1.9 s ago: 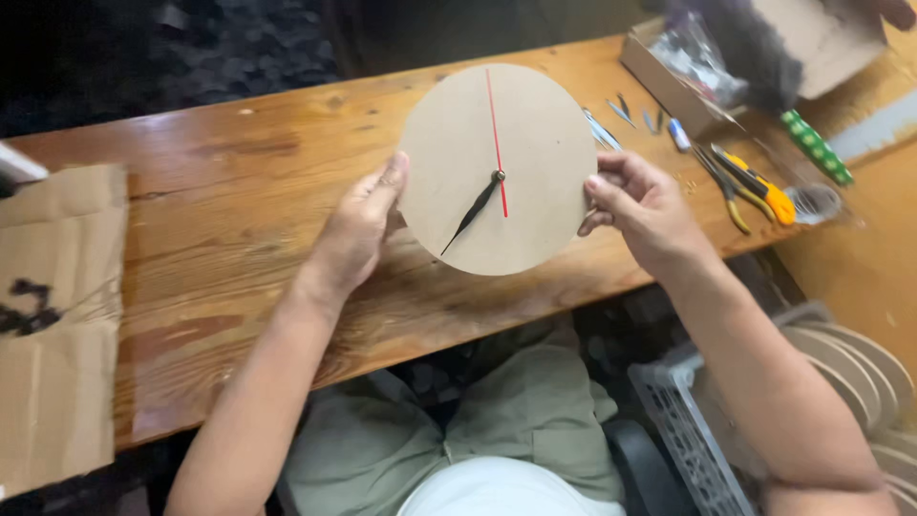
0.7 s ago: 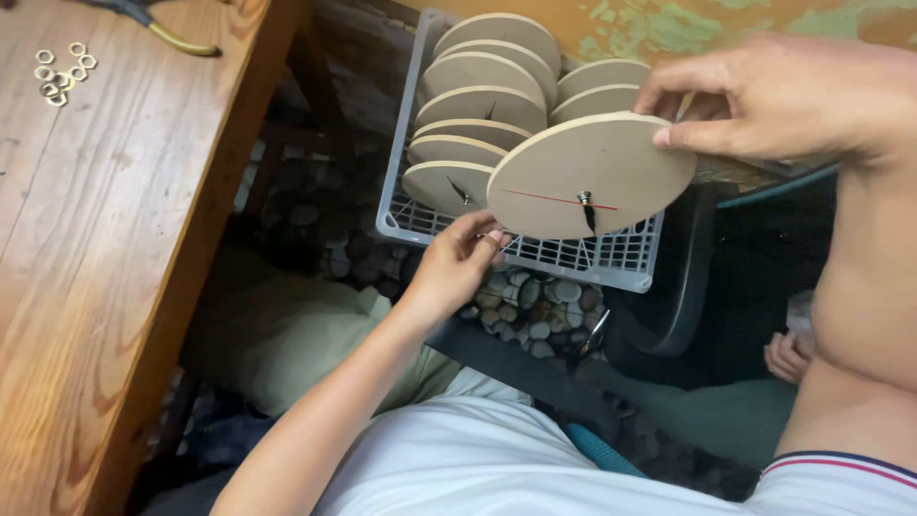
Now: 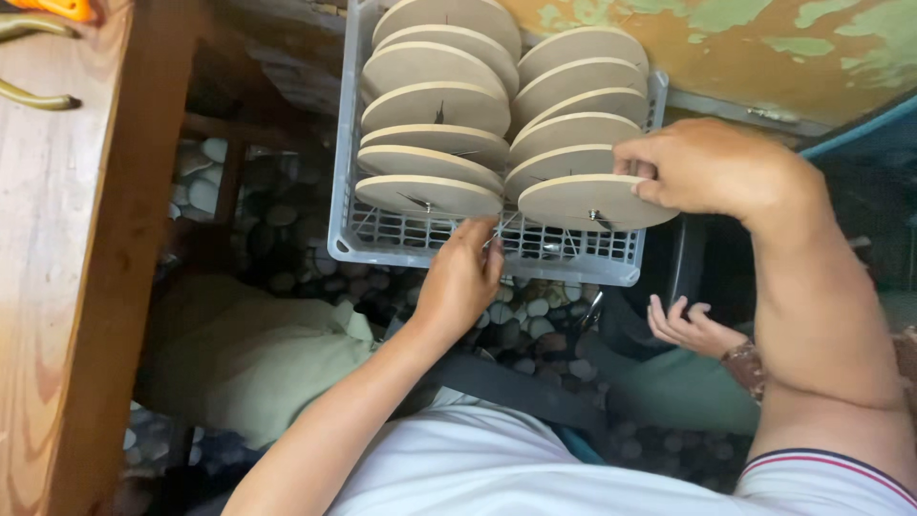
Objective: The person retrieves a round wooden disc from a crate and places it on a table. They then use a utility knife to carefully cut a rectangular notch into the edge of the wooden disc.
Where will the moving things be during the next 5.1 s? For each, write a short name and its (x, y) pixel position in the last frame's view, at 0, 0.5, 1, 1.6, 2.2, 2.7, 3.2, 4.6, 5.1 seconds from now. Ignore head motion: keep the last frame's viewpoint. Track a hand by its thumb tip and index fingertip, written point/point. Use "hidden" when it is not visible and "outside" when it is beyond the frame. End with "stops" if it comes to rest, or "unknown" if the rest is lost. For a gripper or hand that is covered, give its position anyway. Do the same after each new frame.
wooden clock disc with red second hand: (598, 202) (577, 205) (571, 199) (570, 199) (571, 198) (567, 200) (567, 199) hidden hidden
wooden clock disc with black hands: (428, 195) (427, 199) (422, 196) (423, 196) (418, 195) (416, 193) (420, 192) (320, 350) (320, 350)
left hand: (497, 243)/(498, 221) (520, 206)/(530, 192) (507, 194)/(510, 181) (507, 196)/(511, 182) (496, 196)/(498, 183) (478, 196)/(482, 182) (474, 197)/(482, 177) unknown
right hand: (647, 184)/(631, 181) (607, 200)/(600, 189) (600, 194)/(593, 186) (606, 191)/(600, 184) (606, 190)/(602, 174) (599, 192)/(599, 167) (589, 187)/(596, 158) unknown

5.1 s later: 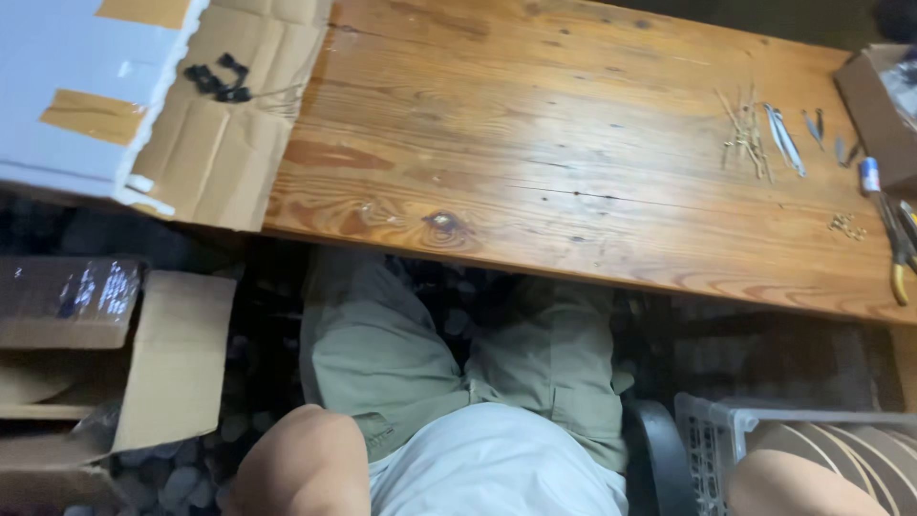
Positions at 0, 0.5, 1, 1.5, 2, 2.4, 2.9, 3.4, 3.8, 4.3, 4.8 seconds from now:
plain wooden disc with center hole: hidden hidden hidden hidden hidden outside (23, 322) outside outside (309, 113) (531, 27)
open cardboard box with taped flap: (86, 373) (86, 373) (86, 373) (86, 373) (52, 364) (52, 357) (66, 350) (83, 348) stops

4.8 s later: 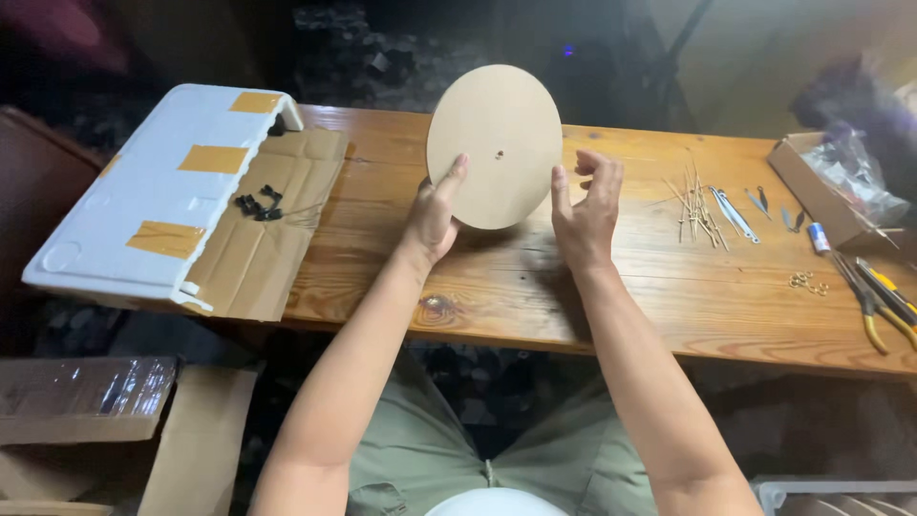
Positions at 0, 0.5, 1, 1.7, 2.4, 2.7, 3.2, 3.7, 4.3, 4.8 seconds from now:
plain wooden disc with center hole: (494, 148) (516, 155) (531, 166) (511, 167) (509, 162) (520, 163) (507, 158) (498, 152) (510, 159) (514, 160)
orange and black utility knife: (888, 292) (888, 292) (888, 292) (888, 292) (886, 274) (895, 282) (742, 230) (557, 199) (561, 197) (562, 193)
left hand: (467, 156)/(469, 157) (484, 164)/(489, 163) (513, 180)/(514, 185) (491, 181)/(490, 169) (487, 180)/(483, 171) (494, 180)/(501, 175) (479, 161)/(488, 156) (478, 152)/(478, 163) (492, 164)/(490, 180) (495, 167)/(490, 185)
right hand: (556, 170)/(576, 154) (526, 179)/(536, 181) (530, 178)/(542, 187) (699, 207)/(701, 210) (890, 293)/(886, 279) (905, 294)/(894, 274) (743, 218)/(749, 192) (556, 178)/(541, 171) (537, 194)/(534, 182) (533, 192)/(535, 179)

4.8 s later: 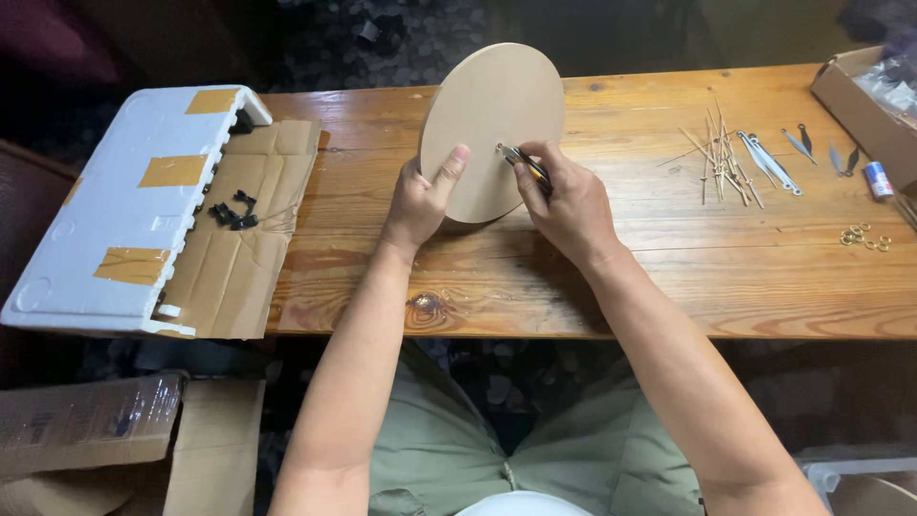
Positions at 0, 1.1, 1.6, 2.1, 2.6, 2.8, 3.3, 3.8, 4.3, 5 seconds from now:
orange and black utility knife: (536, 173) (528, 198) (523, 200) (517, 198) (520, 199) (526, 195) (547, 169) (549, 171) (541, 163) (558, 163)
left hand: (470, 144)/(468, 164) (476, 152)/(473, 170) (476, 145)/(476, 164) (474, 145)/(475, 167) (481, 149)/(481, 169) (482, 149)/(481, 170) stops
right hand: (520, 167)/(520, 151) (519, 173)/(520, 166) (514, 170)/(513, 167) (512, 171)/(513, 167) (516, 166)/(515, 165) (521, 165)/(524, 164) (528, 162)/(530, 151) (526, 165)/(528, 158) (531, 166)/(534, 154) (542, 159)/(544, 145)

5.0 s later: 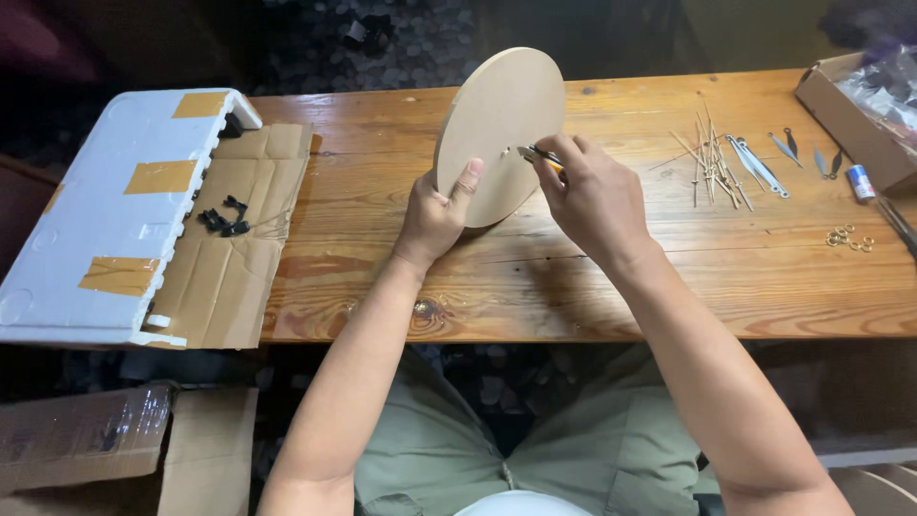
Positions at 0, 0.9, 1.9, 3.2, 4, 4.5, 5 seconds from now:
orange and black utility knife: (556, 168) (538, 163) (558, 192) (584, 130) (586, 164) (575, 152) (573, 156)
left hand: (482, 159)/(479, 176) (485, 166)/(485, 173) (486, 167)/(485, 179) (461, 157)/(465, 169) (453, 151)/(462, 148) (471, 164)/(479, 173) (473, 163)/(479, 176)
right hand: (537, 162)/(538, 148) (533, 165)/(535, 163) (532, 185)/(525, 177) (537, 132)/(579, 116) (576, 160)/(578, 150) (541, 154)/(540, 148) (547, 152)/(535, 152)

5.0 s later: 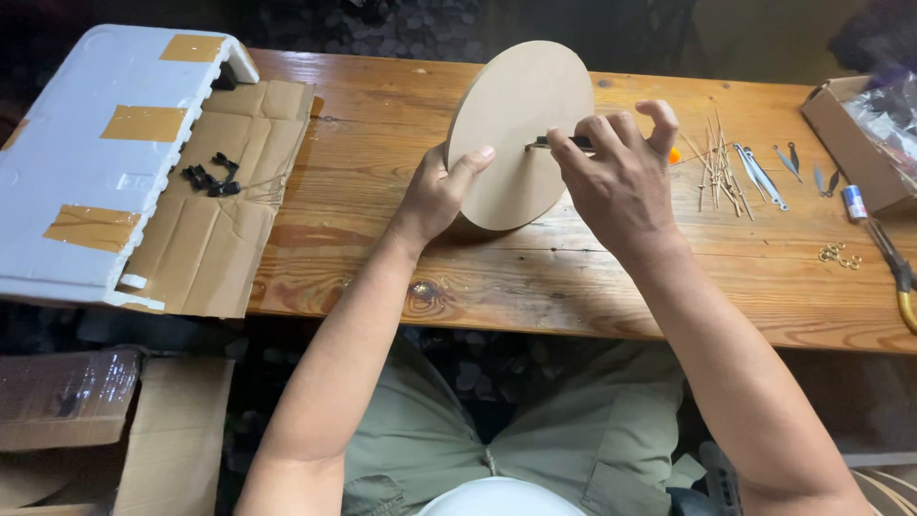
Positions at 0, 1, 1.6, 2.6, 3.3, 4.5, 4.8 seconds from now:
orange and black utility knife: (595, 146) (591, 150) (565, 154) (566, 170) (569, 175) (570, 146) (576, 146)
right hand: (568, 139)/(557, 139) (570, 146)/(558, 141) (565, 156)/(561, 156) (552, 168)/(554, 161) (548, 167)/(553, 165) (533, 145)/(559, 150) (576, 145)/(570, 140)

